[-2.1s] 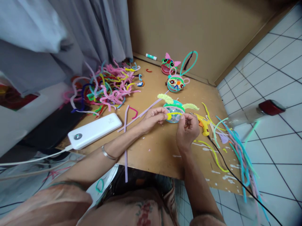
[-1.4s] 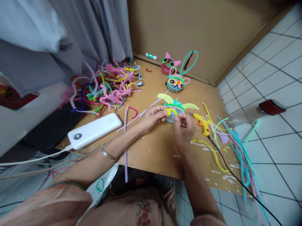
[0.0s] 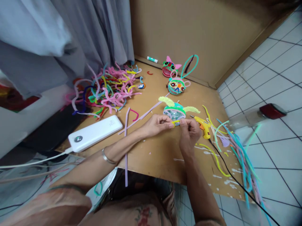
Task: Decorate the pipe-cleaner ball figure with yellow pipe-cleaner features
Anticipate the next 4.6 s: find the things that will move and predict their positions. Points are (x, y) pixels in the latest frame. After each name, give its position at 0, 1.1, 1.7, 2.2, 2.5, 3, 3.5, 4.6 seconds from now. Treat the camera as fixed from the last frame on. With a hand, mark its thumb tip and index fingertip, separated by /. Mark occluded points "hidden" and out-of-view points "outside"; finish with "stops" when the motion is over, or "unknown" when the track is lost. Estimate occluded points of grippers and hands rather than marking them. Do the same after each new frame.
left hand: (178, 126)/(169, 129) (174, 121)/(169, 121) (171, 122)/(168, 124) (171, 123)/(168, 124) (173, 123)/(169, 123) (175, 123)/(171, 121) (176, 120)/(170, 120) (175, 120)/(169, 120)
right hand: (183, 120)/(181, 128) (184, 118)/(182, 126) (175, 120)/(172, 115) (176, 119)/(175, 122) (173, 120)/(173, 121) (178, 119)/(177, 122) (175, 120)/(174, 122) (177, 120)/(178, 124)

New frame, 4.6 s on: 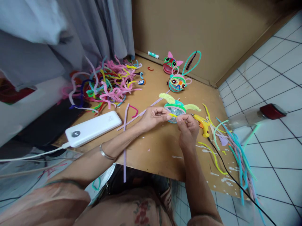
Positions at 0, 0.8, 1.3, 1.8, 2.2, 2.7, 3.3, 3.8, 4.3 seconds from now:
short yellow pipe cleaner: (173, 116) (172, 116) (172, 118) (171, 120) (171, 119) (173, 121) (176, 123) (175, 124) (172, 116)
left hand: (175, 118)/(169, 118) (175, 120)/(169, 121) (174, 120)/(169, 121) (169, 122)/(168, 123) (173, 123)/(169, 122) (176, 120)/(171, 121) (172, 123)/(170, 126) (173, 124)/(171, 128) (174, 115)/(170, 119)

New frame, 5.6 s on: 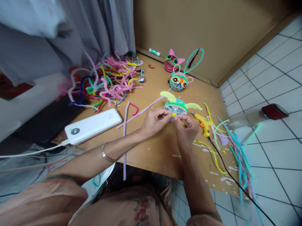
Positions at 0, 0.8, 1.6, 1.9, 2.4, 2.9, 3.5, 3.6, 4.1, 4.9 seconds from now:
short yellow pipe cleaner: (174, 115) (173, 115) (175, 117) (175, 118) (173, 119) (173, 115) (174, 118) stops

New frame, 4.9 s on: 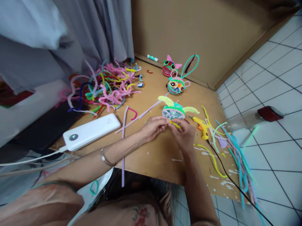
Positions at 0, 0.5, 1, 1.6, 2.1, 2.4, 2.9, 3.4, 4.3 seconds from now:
short yellow pipe cleaner: (173, 123) (175, 124) (172, 124) (170, 120) (170, 115) (171, 117) (170, 115) (169, 120) (171, 119)
left hand: (170, 122)/(169, 124) (174, 122)/(171, 127) (174, 125)/(168, 129) (168, 118)/(167, 120) (166, 114)/(163, 116) (169, 116)/(167, 120) (168, 115)/(166, 117) (168, 117)/(166, 118) (170, 118)/(166, 120)
right hand: (170, 124)/(169, 122) (170, 125)/(172, 124) (175, 122)/(172, 124) (168, 123)/(167, 119) (165, 116)/(166, 115) (168, 118)/(169, 118) (166, 119)/(165, 113) (166, 119)/(166, 118) (169, 121)/(166, 117)

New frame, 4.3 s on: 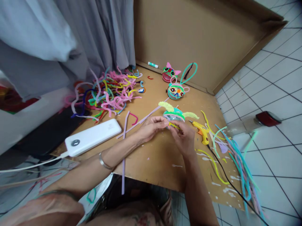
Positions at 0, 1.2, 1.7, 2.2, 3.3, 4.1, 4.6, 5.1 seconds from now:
right hand: (169, 126)/(167, 123) (168, 129)/(168, 121) (166, 125)/(164, 123) (168, 127)/(166, 126) (168, 124)/(166, 123) (170, 128)/(172, 118) (166, 125)/(165, 123) (168, 126)/(169, 125)

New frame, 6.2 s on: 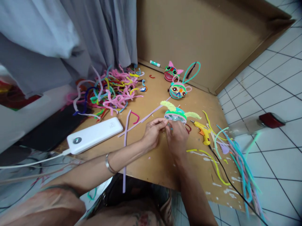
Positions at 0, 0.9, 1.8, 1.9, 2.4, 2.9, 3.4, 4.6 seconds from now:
short yellow pipe cleaner: (169, 122) (175, 126) (173, 123) (171, 125) (172, 124) (174, 125) (170, 122) (169, 127)
left hand: (169, 122)/(168, 124) (176, 125)/(172, 129) (172, 123)/(170, 124) (171, 123)/(169, 124) (172, 119)/(169, 126) (176, 124)/(170, 127) (170, 119)/(167, 122) (170, 121)/(167, 123)
right hand: (167, 124)/(165, 123) (173, 126)/(170, 126) (169, 126)/(169, 122) (167, 126)/(167, 122) (170, 126)/(171, 124) unknown

